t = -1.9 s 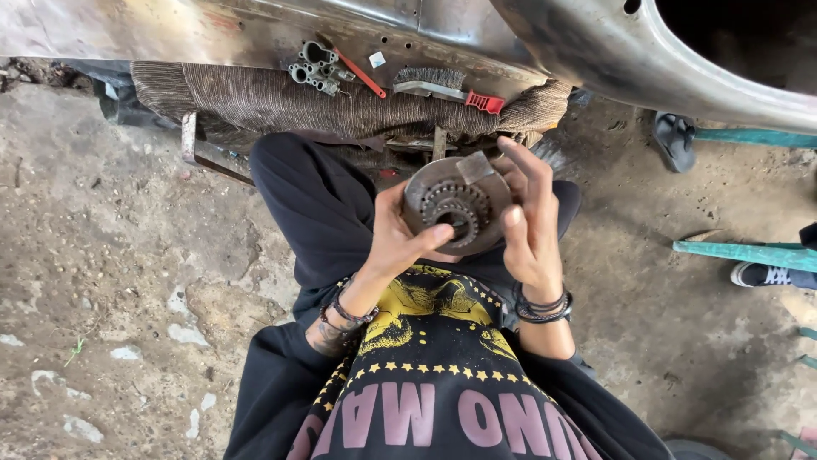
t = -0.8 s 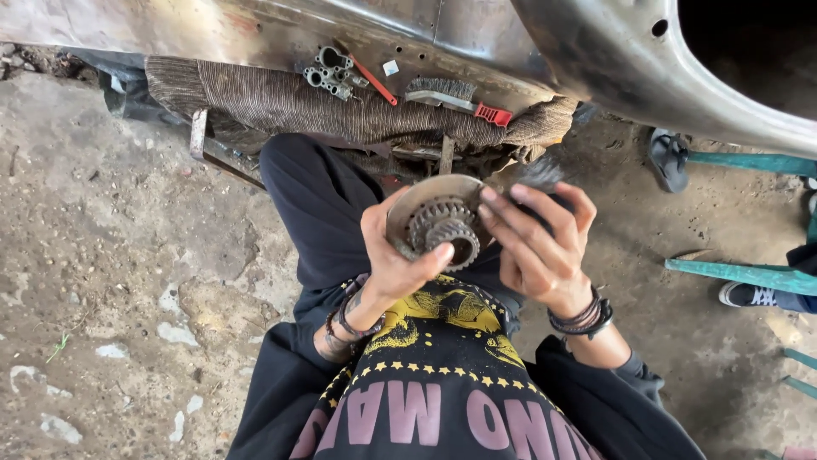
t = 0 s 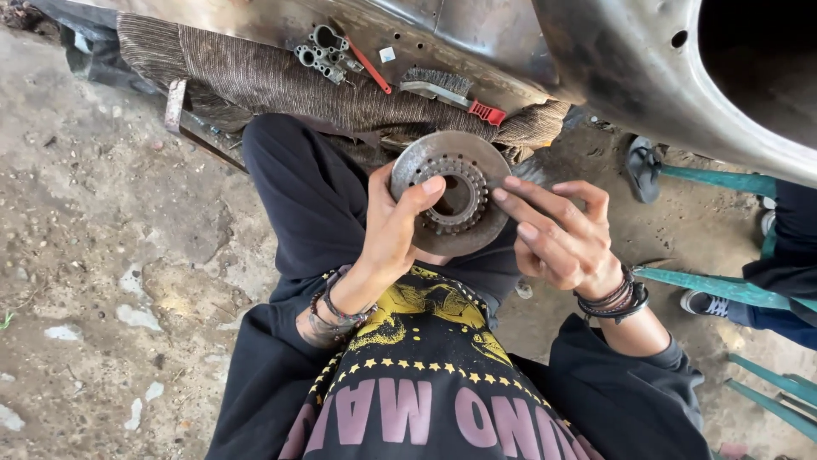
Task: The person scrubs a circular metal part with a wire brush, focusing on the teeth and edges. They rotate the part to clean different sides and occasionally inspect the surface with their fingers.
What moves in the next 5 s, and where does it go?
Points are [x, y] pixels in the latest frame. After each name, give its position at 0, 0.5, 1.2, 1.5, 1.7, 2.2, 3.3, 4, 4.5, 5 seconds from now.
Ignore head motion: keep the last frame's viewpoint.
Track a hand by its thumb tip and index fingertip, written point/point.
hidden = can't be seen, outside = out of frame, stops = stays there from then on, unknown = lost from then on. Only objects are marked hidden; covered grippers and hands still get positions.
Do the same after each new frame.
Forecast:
circular metal gear plate: [451, 193] [457, 186] [463, 193] [465, 198] [467, 201] [471, 203] [479, 199] [473, 196] [471, 192] [454, 184]
small piece of sandpaper: [499, 187] [506, 202] [479, 241] [498, 233] [488, 248] [478, 253] [520, 230] [514, 231] [500, 249] [566, 232]
left hand: [444, 177]/[411, 157] [454, 171]/[413, 157] [438, 175]/[407, 163] [447, 178]/[417, 171] [442, 180]/[420, 172] [446, 174]/[428, 173] [468, 177]/[440, 167] [471, 183]/[431, 167] [466, 182]/[426, 164] [438, 205]/[411, 151]
right hand: [532, 228]/[519, 227] [538, 257]/[529, 257] [512, 295]/[510, 294] [537, 284]/[535, 285] [521, 290]/[517, 294] [496, 287]/[484, 291] [549, 258]/[528, 249] [541, 264]/[519, 241] [526, 267]/[503, 266] [589, 241]/[636, 226]

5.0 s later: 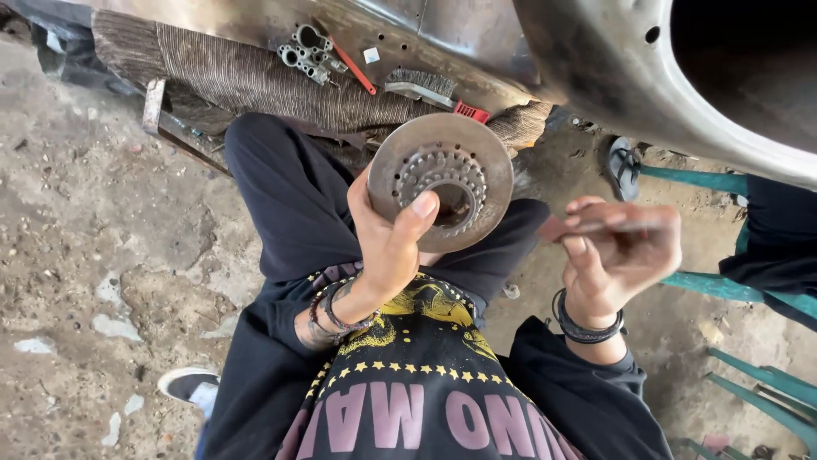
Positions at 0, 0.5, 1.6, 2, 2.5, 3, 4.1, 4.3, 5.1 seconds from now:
circular metal gear plate: [440, 183] [457, 181] [457, 171] [460, 177] [367, 149] [329, 177] [349, 167] [352, 165] [432, 169]
red-handled wire brush: [437, 97] [437, 97] [437, 97] [437, 97] [437, 97] [437, 97] [437, 97] [449, 100] [491, 190]
small piece of sandpaper: [553, 229] [513, 225] [532, 209] [513, 230] [540, 160] [494, 126] [419, 58] stops
left hand: [425, 204]/[397, 149] [464, 208]/[450, 163] [478, 201]/[439, 168] [474, 214]/[437, 164] [348, 169]/[308, 149] [327, 192]/[285, 164] [354, 192]/[319, 150] [343, 178]/[326, 146] [462, 188]/[438, 148]
right hand: [575, 237]/[621, 222] [498, 212]/[488, 227] [518, 203]/[507, 209] [491, 229]/[482, 234] [508, 153]/[504, 156] [486, 125]/[484, 122] [456, 68]/[456, 49] [461, 117]/[484, 90] [507, 222]/[498, 202]

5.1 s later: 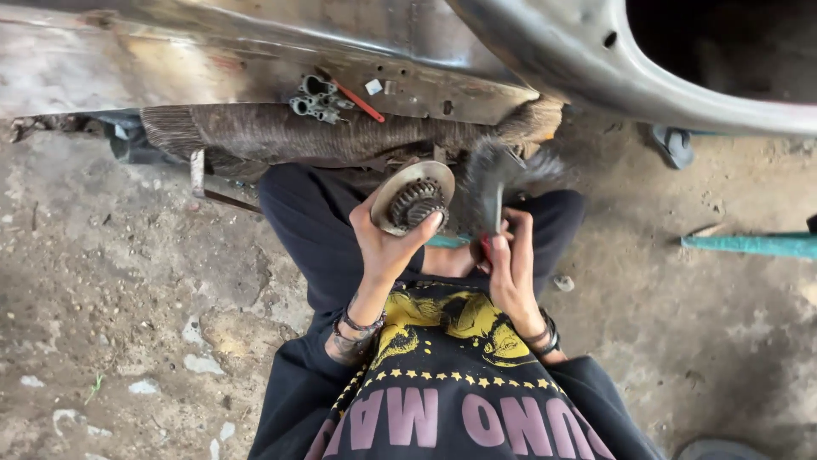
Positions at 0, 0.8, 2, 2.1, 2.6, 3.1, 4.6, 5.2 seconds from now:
circular metal gear plate: [414, 199] [448, 228] [402, 223] [398, 227] [538, 325] [577, 330] [533, 286] [505, 276]
red-handled wire brush: [490, 204] [507, 197] [495, 242] [500, 242] [656, 272] [713, 326] [787, 442] [779, 426]
left hand: [445, 212]/[417, 179] [483, 244]/[465, 199] [423, 234]/[395, 192] [419, 243]/[385, 200] [509, 349]/[571, 293] [560, 335]/[652, 299] [523, 310]/[560, 247] [501, 301]/[522, 249]
right hand: [506, 235]/[496, 215] [512, 240]/[500, 247] [505, 244]/[487, 255] [508, 237]/[492, 251] [663, 275]/[645, 263] [719, 330]/[706, 316] [794, 440]/[809, 431] [791, 427]/[801, 404]

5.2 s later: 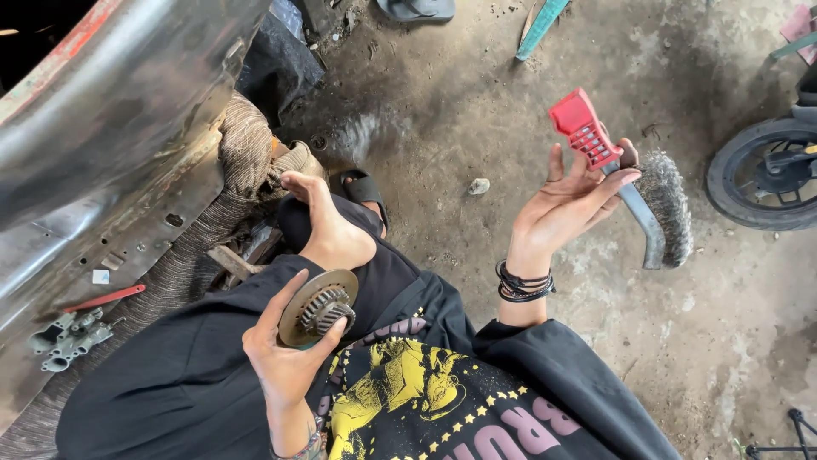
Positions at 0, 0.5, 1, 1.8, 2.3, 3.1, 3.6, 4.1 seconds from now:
circular metal gear plate: [318, 309] [282, 317] [235, 304] [239, 331] [265, 332] [183, 386] [217, 367] [169, 402]
red-handled wire brush: [625, 183] [523, 151] [323, 237] [282, 275] [281, 281] [244, 324] [221, 290] [219, 297]
left hand: [341, 325]/[305, 276] [259, 330]/[245, 272] [266, 313]/[214, 302] [270, 334]/[215, 311] [299, 338]/[249, 310] [220, 395]/[148, 358] [261, 364]/[196, 352] [207, 389]/[140, 393]
right hand: [628, 180]/[626, 144] [521, 149]/[498, 160] [334, 264]/[349, 289] [318, 291]/[329, 288] [332, 291]/[320, 277] [296, 317]/[291, 304] [252, 304]/[276, 292] [252, 307]/[279, 306]

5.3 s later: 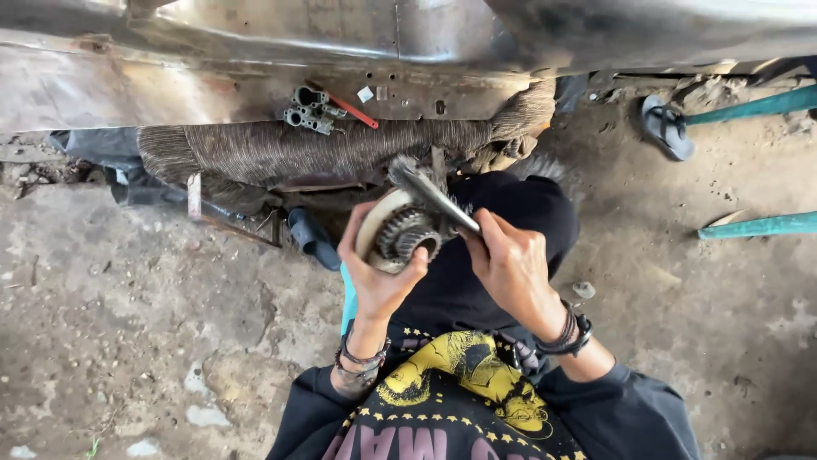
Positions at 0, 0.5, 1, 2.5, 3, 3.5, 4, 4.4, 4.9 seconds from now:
circular metal gear plate: [401, 231] [409, 233] [447, 246] [418, 213] [417, 202] [421, 219] [428, 226] [388, 193] [412, 194]
red-handled wire brush: [443, 204] [448, 198] [459, 175] [472, 164] [469, 175] [476, 186] [483, 167] [530, 182] [523, 157]
left hand: [429, 251]/[404, 212] [439, 252]/[412, 213] [476, 269]/[466, 222] [453, 237]/[409, 185] [443, 225]/[419, 182] [449, 241]/[424, 196] [451, 251]/[437, 204] [384, 218]/[351, 175] [354, 203]/[381, 177]
right hand: [463, 226]/[477, 235] [471, 220]/[483, 234] [472, 203]/[487, 216] [483, 198]/[488, 187] [473, 209]/[477, 215] [481, 221]/[480, 237] [489, 198]/[493, 223] [519, 206]/[499, 234] [457, 203]/[480, 195]

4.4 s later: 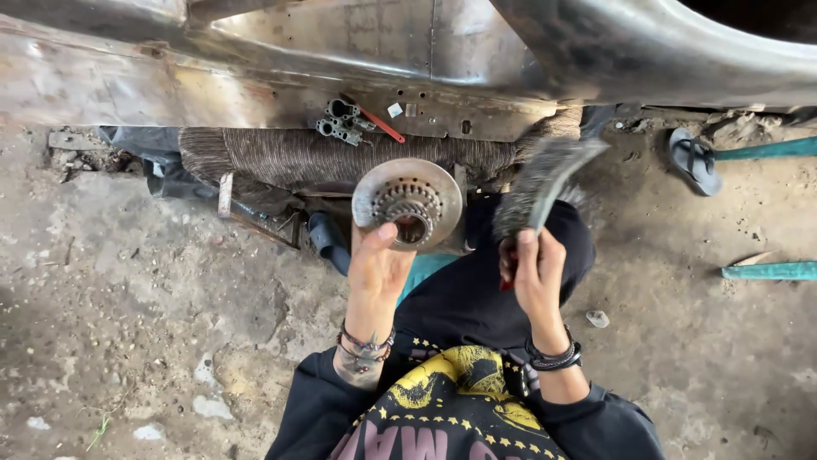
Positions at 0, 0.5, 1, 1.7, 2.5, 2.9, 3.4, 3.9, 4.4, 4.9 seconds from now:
circular metal gear plate: [407, 204] [431, 207] [417, 223] [399, 205] [438, 234] [330, 211] [366, 215] [420, 218] [422, 217] [415, 210]
red-handled wire brush: [543, 204] [538, 180] [511, 146] [461, 202] [483, 176] [529, 216] [538, 209] [488, 203] stops
left hand: [401, 228]/[374, 185] [376, 211]/[404, 188] [434, 228]/[411, 197] [431, 213]/[396, 182] [475, 252]/[432, 217] [356, 213]/[282, 208] [385, 229]/[333, 200] [453, 234]/[414, 210] [452, 232]/[412, 212] [450, 221]/[413, 196]
right hand: [531, 226]/[510, 251] [473, 218]/[495, 212] [462, 220]/[492, 179] [451, 230]/[462, 244] [473, 215]/[473, 208] [532, 226]/[509, 202] [540, 223]/[514, 201] [474, 219]/[467, 244] [475, 222]/[472, 242] [487, 224]/[503, 245]

